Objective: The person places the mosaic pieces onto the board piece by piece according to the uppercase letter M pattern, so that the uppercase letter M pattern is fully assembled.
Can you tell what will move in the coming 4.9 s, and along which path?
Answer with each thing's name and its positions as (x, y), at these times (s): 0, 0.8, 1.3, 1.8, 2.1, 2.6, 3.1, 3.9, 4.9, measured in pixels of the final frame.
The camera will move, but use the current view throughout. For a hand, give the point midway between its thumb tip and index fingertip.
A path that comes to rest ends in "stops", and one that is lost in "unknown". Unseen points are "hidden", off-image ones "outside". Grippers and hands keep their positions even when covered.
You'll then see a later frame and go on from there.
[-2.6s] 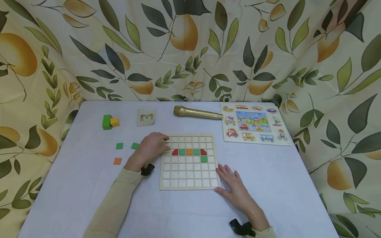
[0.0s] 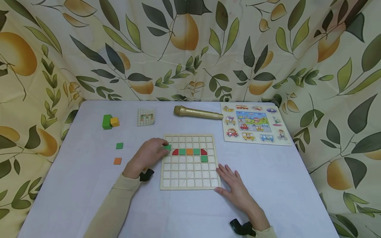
green square mosaic tile: (168, 148) (189, 157) stops
green square mosaic tile: (120, 145) (120, 145) (120, 145) (120, 145) (120, 145) (120, 145) (120, 146) (120, 146) (146, 143)
left hand: (176, 149) (197, 158) (198, 160) (198, 160) (197, 160) (182, 151) (149, 142) (127, 148) (154, 145)

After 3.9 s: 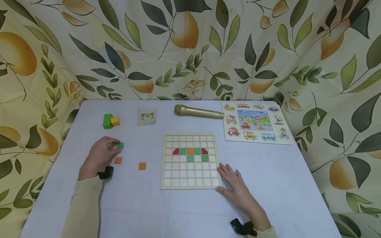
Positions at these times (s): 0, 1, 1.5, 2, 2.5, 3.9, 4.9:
green square mosaic tile: (120, 145) (146, 143) (167, 149) (172, 152) (173, 154) (176, 158) (175, 158)
left hand: (127, 147) (154, 144) (175, 150) (180, 154) (181, 156) (183, 159) (154, 164)

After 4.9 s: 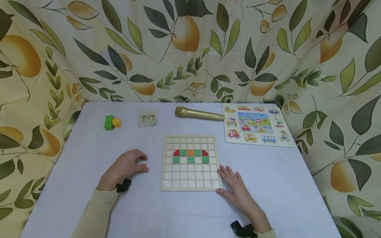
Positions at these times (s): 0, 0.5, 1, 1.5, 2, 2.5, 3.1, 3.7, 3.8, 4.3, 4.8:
orange square mosaic tile: (143, 167) (143, 167) (144, 164) (150, 156) (168, 153) (184, 159) (197, 161) (206, 164) (206, 165) stops
left hand: (154, 165) (152, 169) (152, 165) (159, 157) (176, 155) (192, 159) (204, 162) (214, 167) stops

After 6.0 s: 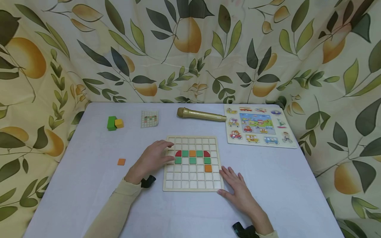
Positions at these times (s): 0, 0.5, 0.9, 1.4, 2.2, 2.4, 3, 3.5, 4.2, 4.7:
salmon-orange square mosaic tile: (121, 162) (121, 162) (121, 162) (121, 162) (122, 162) (125, 159) (146, 153) (168, 159) (178, 167) (178, 168)
left hand: (181, 152) (163, 152) (144, 152) (129, 157) (128, 163) (131, 160) (153, 155) (174, 160) (184, 168) (184, 170)

